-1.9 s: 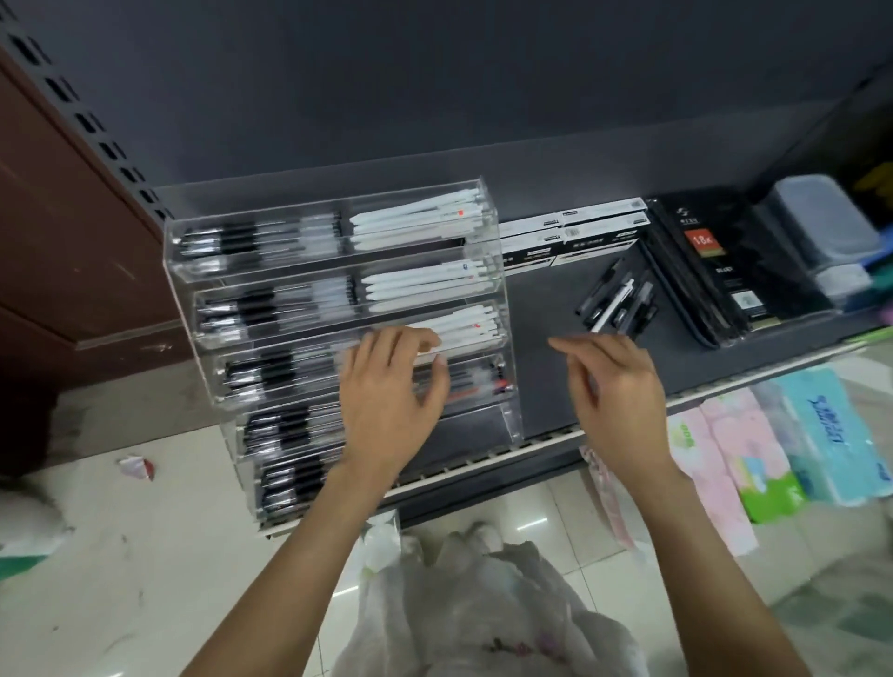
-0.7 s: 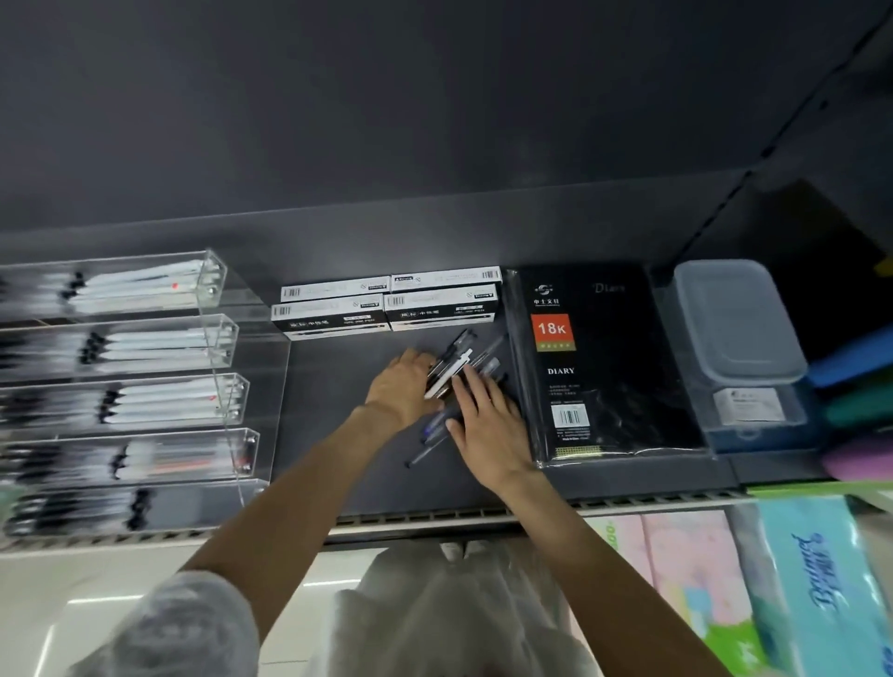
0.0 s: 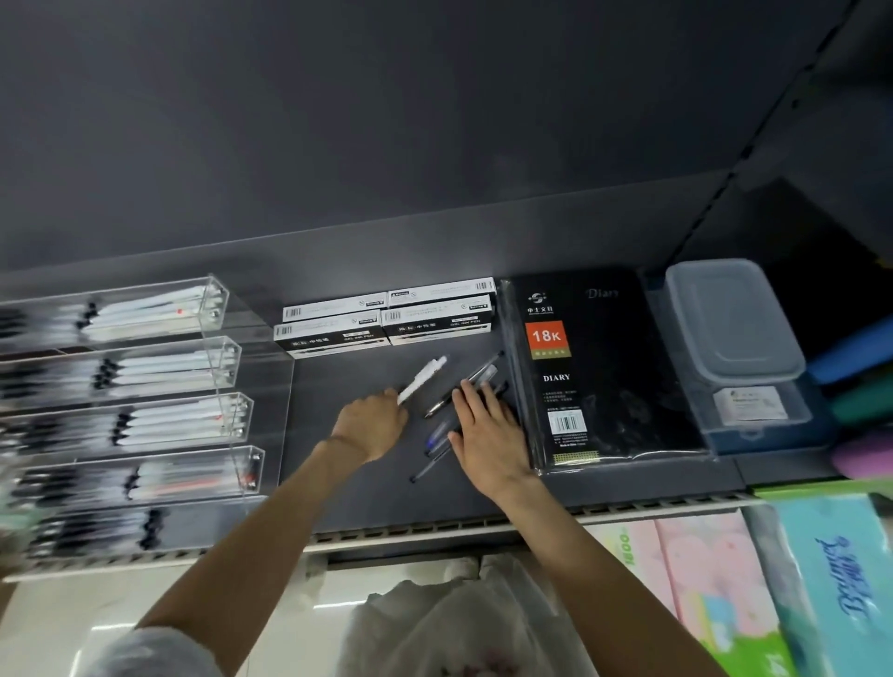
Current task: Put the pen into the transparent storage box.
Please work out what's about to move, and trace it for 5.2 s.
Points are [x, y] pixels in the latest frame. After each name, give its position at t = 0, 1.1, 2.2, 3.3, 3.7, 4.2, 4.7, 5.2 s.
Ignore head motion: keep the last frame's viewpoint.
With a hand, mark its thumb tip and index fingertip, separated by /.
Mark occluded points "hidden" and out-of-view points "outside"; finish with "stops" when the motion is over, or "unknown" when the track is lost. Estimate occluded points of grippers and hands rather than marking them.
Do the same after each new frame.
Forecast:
white pen: [421, 380] [400, 418] [369, 403] [375, 418] [364, 330] [338, 426] [143, 507] [140, 377]
clear pen with black grip: hidden [423, 412] [401, 321] [411, 395] [363, 410] [338, 428] [139, 512] [44, 498]
clear pen with black grip: hidden [416, 421] [389, 392] [399, 405] [356, 416] [328, 434] [124, 523] [20, 506]
left hand: [399, 403]/[392, 407] [421, 434]/[449, 423] [399, 402]/[415, 388] [393, 439]/[410, 428] [373, 423]/[373, 409] [361, 436]/[352, 425] [162, 497]/[179, 504] [39, 497]/[64, 490]
right hand: [452, 423]/[460, 380] [419, 370]/[406, 339] [443, 370]/[453, 370] [354, 371]/[366, 372] [422, 351]/[421, 335] [388, 443]/[386, 440] [213, 498]/[213, 491] [171, 375]/[166, 371]

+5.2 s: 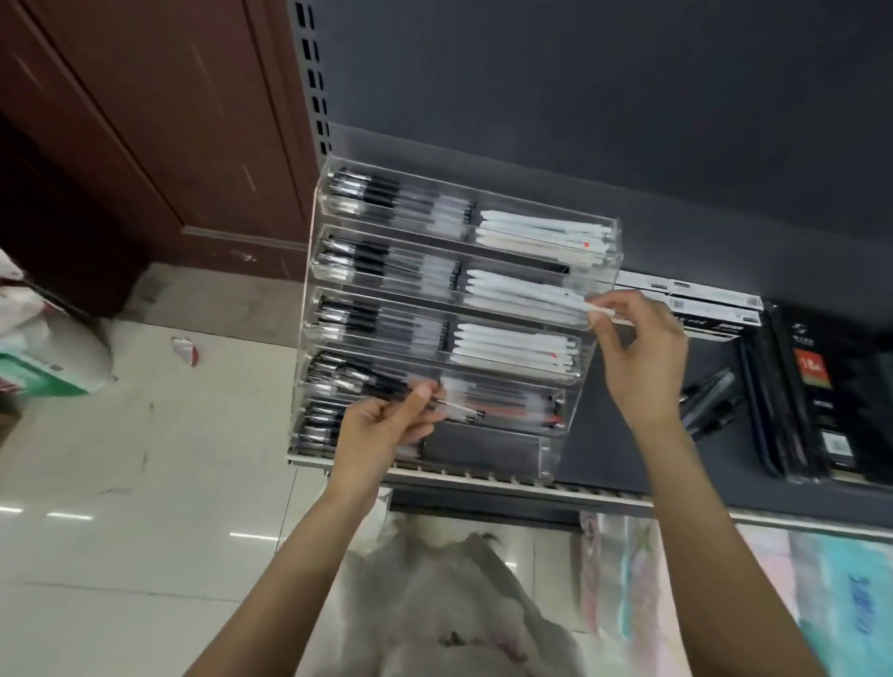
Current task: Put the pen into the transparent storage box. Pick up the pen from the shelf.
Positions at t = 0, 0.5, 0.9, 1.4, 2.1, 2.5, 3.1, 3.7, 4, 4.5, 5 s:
white pen: [565, 302] [528, 290] hidden hidden hidden hidden hidden hidden hidden hidden hidden
clear pen with black grip: [405, 389] [417, 375] [433, 405] [494, 456] [498, 451] [500, 447] hidden hidden hidden hidden hidden
clear pen with black grip: [395, 392] [408, 377] [422, 405] [323, 448] [432, 446] [481, 465] hidden hidden hidden hidden hidden
frosted pen with blue end: [707, 399] [707, 399] [707, 399] [707, 399] [707, 399] [707, 399] [707, 399] [707, 399] [707, 399] [714, 397] [735, 414]
bunch of black gel pens: [716, 420] [716, 420] [716, 420] [716, 420] [716, 420] [716, 420] [716, 420] [716, 420] [716, 420] [709, 397] [742, 435]
left hand: [424, 389]/[439, 388] [426, 369]/[444, 369] [457, 408]/[464, 427] [362, 441]/[372, 437] [462, 443]/[458, 438] [431, 439]/[432, 414] [458, 448]/[448, 441] [672, 453]/[667, 437] [724, 441]/[705, 369] [696, 411]/[686, 408] [757, 425]/[772, 428]
right hand: [595, 309]/[592, 303] [579, 292]/[572, 290] [476, 419]/[469, 400] [550, 492]/[531, 479] [484, 464]/[478, 444] [585, 490]/[561, 475] [534, 466]/[516, 460] [719, 509]/[711, 486] [733, 478]/[741, 444] [710, 446]/[717, 411] [771, 396]/[775, 353]

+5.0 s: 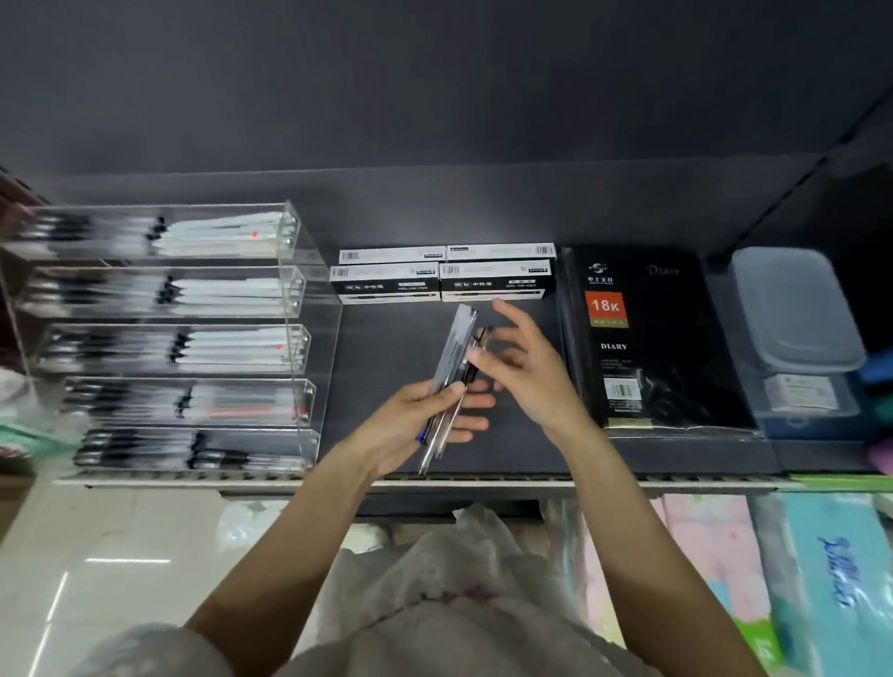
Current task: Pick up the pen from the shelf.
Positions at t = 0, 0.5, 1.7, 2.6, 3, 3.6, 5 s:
frosted pen with blue end: [445, 374] [409, 369] [344, 326] [342, 342] [287, 443] [100, 429] [93, 481]
bunch of black gel pens: [455, 395] [420, 398] [369, 349] [364, 336] [308, 431] [116, 409] [112, 476]
clear pen with black grip: hidden hidden [398, 315] [373, 329] [315, 422] [120, 403] [163, 447]
left hand: [463, 382]/[486, 383] [427, 376]/[453, 376] [373, 337]/[382, 322] [358, 366]/[372, 362] [322, 449]/[349, 432] [131, 406]/[148, 391] [115, 458]/[138, 437]
right hand: [470, 348]/[488, 302] [431, 354]/[425, 326] [428, 370]/[435, 369] [385, 361]/[397, 335] [253, 406]/[242, 421] [161, 431]/[164, 416] [188, 462]/[186, 457]

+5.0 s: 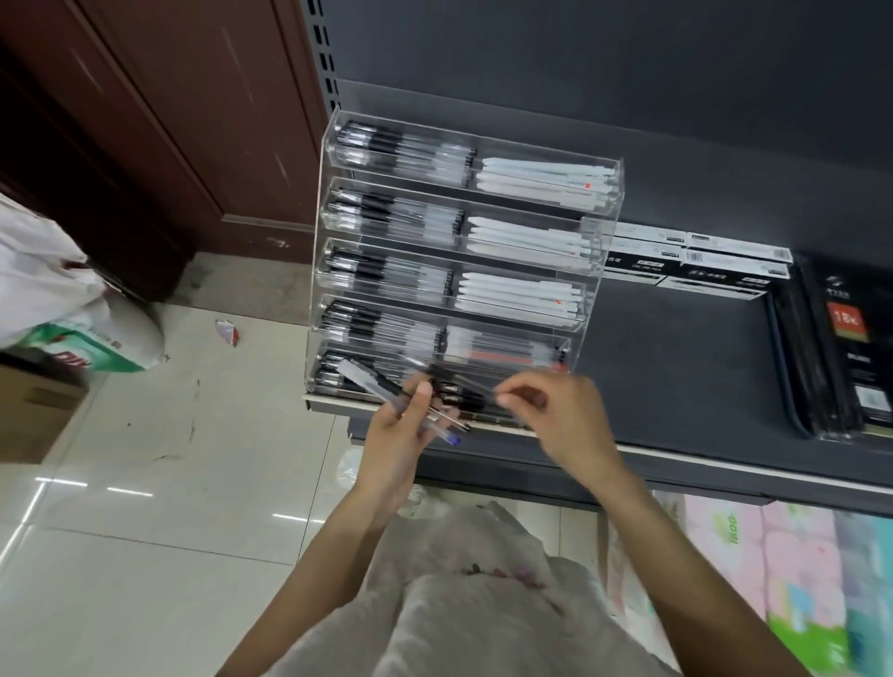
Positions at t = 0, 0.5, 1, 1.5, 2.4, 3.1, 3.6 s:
frosted pen with blue end: [398, 402] [377, 404] [399, 394] [375, 400] [468, 388] [501, 344] [498, 345]
bunch of black gel pens: [412, 401] [396, 404] [457, 391] [490, 400] hidden [499, 395] [499, 395]
clear pen with black grip: [467, 381] [485, 393] hidden hidden hidden hidden hidden
left hand: [425, 384]/[438, 367] [403, 385]/[427, 376] [417, 367]/[446, 361] [377, 371]/[417, 379] [463, 366]/[469, 372] [463, 357]/[453, 316] [458, 355]/[456, 315]
right hand: [496, 399]/[493, 394] [550, 402]/[537, 406] [467, 391]/[464, 374] [543, 396]/[545, 388] [484, 399]/[486, 393] [567, 369]/[554, 365] [546, 360]/[551, 359]

